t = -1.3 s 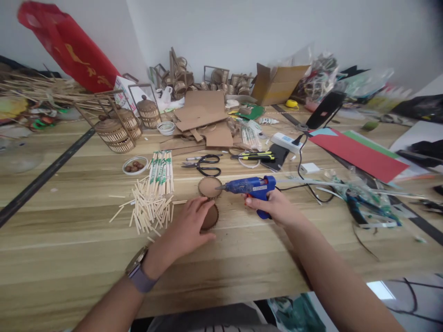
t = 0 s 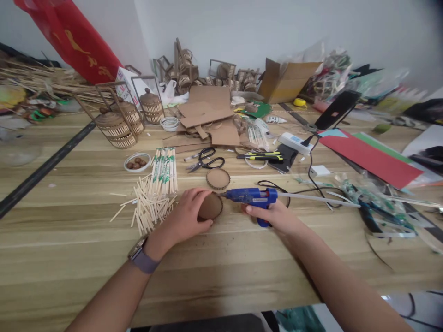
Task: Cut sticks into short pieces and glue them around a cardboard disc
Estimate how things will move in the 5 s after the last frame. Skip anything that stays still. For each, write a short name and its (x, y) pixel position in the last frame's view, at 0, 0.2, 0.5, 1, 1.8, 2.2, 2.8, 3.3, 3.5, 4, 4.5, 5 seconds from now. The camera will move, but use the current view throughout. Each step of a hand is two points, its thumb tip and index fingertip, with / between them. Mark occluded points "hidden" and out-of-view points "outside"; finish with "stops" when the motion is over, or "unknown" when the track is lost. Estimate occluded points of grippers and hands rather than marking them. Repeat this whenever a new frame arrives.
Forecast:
rimmed cardboard disc: (210, 206) (205, 203) (207, 202) (202, 195) (200, 196) (199, 195) (199, 195) (199, 195) (199, 195) (199, 196) (199, 196) (200, 200)
blue hot glue gun: (255, 198) (250, 200) (248, 197) (246, 203) (241, 204) (239, 208) (238, 207) (238, 207) (238, 207) (238, 207) (237, 209) (238, 216)
left hand: (208, 219)/(215, 192) (205, 217)/(211, 192) (208, 220)/(211, 190) (207, 213)/(202, 184) (202, 210)/(201, 186) (203, 209)/(201, 185) (202, 209)/(201, 186) (202, 209)/(202, 186) (202, 209)/(202, 185) (202, 209)/(202, 186) (202, 210)/(202, 186) (198, 208)/(204, 184)
right hand: (243, 208)/(245, 209) (240, 213)/(238, 211) (240, 213)/(238, 212) (237, 217)/(240, 215) (235, 216)/(243, 218) (233, 219)/(244, 221) (233, 217)/(244, 221) (233, 217)/(242, 221) (233, 217)/(241, 221) (233, 217)/(241, 220) (231, 217)/(240, 221) (251, 226)/(251, 231)

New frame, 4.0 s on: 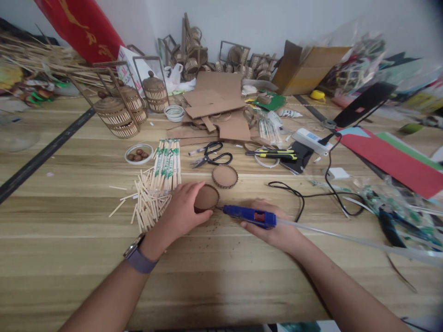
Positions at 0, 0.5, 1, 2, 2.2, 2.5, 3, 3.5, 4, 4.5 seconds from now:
rimmed cardboard disc: (206, 198) (206, 198) (209, 206) stops
blue hot glue gun: (252, 217) (250, 218) (253, 229) (241, 232) (243, 233) (233, 245) stops
short wooden stick: hidden hidden hidden hidden hidden (184, 188) (223, 203) (231, 203) (224, 214) (221, 215)
left hand: (207, 208)/(207, 184) (207, 209)/(207, 183) (202, 208)/(210, 183) (174, 200)/(175, 203) (174, 198)/(176, 203) (179, 190)/(179, 194) (218, 205)/(219, 208) (210, 225)/(218, 189) (215, 221)/(218, 190) (216, 222)/(217, 190)
right hand: (241, 220)/(249, 225) (238, 220)/(247, 225) (263, 234)/(259, 236) (247, 216)/(263, 226) (247, 216)/(263, 225) (253, 203)/(264, 215) (223, 209)/(220, 208) (231, 204)/(233, 200) (222, 216)/(224, 218) (221, 217)/(223, 219)

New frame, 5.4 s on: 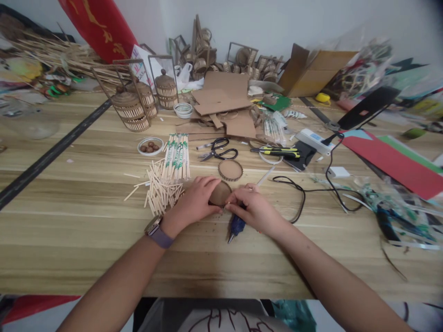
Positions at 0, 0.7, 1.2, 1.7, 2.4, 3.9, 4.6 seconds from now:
blue hot glue gun: (237, 222) (237, 222) (237, 222) (237, 222) (247, 212) (257, 202) (256, 202)
left hand: (220, 210)/(223, 182) (220, 207)/(224, 182) (223, 206)/(228, 183) (224, 206)/(229, 183) (219, 202)/(225, 183) (216, 200)/(219, 180) (215, 200)/(219, 181)
right hand: (226, 206)/(229, 208) (227, 205)/(230, 208) (227, 204)/(232, 209) (227, 205)/(229, 205) (266, 220)/(262, 217) (247, 212)/(249, 209) (245, 211)/(249, 210)

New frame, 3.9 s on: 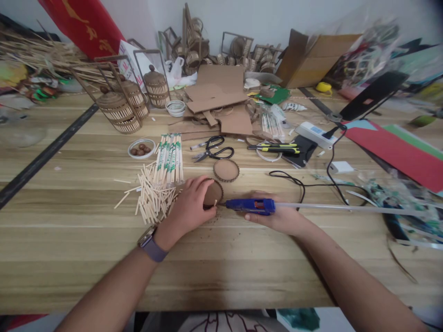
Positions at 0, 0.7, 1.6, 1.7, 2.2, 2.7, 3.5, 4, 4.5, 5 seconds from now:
blue hot glue gun: (253, 206) (252, 206) (252, 207) (252, 206) (252, 206) (252, 206) (246, 234) (245, 217) (239, 224) (239, 224)
short wooden stick: hidden hidden hidden hidden hidden hidden hidden (178, 186) (224, 198) (223, 199)
left hand: (212, 203)/(214, 182) (211, 203)/(214, 182) (211, 204)/(215, 183) (212, 204)/(215, 183) (211, 204)/(216, 184) (211, 204)/(216, 184) (183, 179)/(180, 185) (175, 185)/(174, 191) (218, 202)/(227, 186) (214, 211)/(213, 177)
right hand: (243, 216)/(246, 211) (242, 215)/(247, 212) (241, 215)/(243, 212) (241, 215)/(244, 212) (241, 215)/(245, 211) (241, 215)/(243, 211) (249, 229)/(250, 229) (250, 199)/(249, 203) (222, 202)/(219, 205) (228, 200)/(224, 204)

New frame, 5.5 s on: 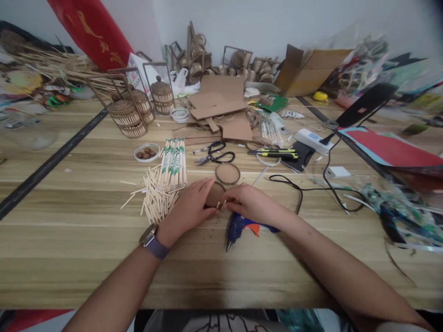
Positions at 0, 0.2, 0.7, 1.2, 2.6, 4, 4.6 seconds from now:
blue hot glue gun: (241, 224) (241, 224) (241, 224) (241, 224) (245, 216) (251, 211) (250, 212)
right hand: (227, 203)/(222, 209) (227, 204)/(222, 209) (225, 204)/(221, 208) (224, 203)/(223, 207) (257, 218)/(251, 218) (243, 218)/(248, 219) (240, 216)/(246, 219)

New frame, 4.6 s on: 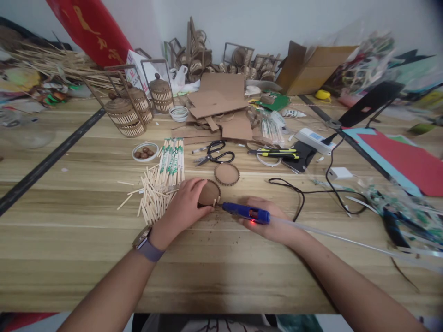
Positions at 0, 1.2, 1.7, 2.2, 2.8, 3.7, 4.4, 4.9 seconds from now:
blue hot glue gun: (248, 214) (248, 212) (248, 212) (250, 209) (242, 227) stops
short wooden stick: hidden hidden hidden hidden hidden (197, 195) (226, 194) (220, 201)
left hand: (210, 205)/(210, 181) (211, 206)/(209, 181) (210, 207)/(210, 182) (211, 206)/(209, 182) (180, 182)/(172, 191) (190, 201)/(188, 204) (215, 204)/(211, 189) (210, 209)/(213, 179)
right hand: (238, 218)/(245, 221) (239, 218)/(247, 221) (238, 218)/(244, 220) (239, 216)/(246, 217) (244, 221)/(252, 229) (252, 198)/(251, 201) (227, 195)/(226, 198) (219, 200)/(217, 201)

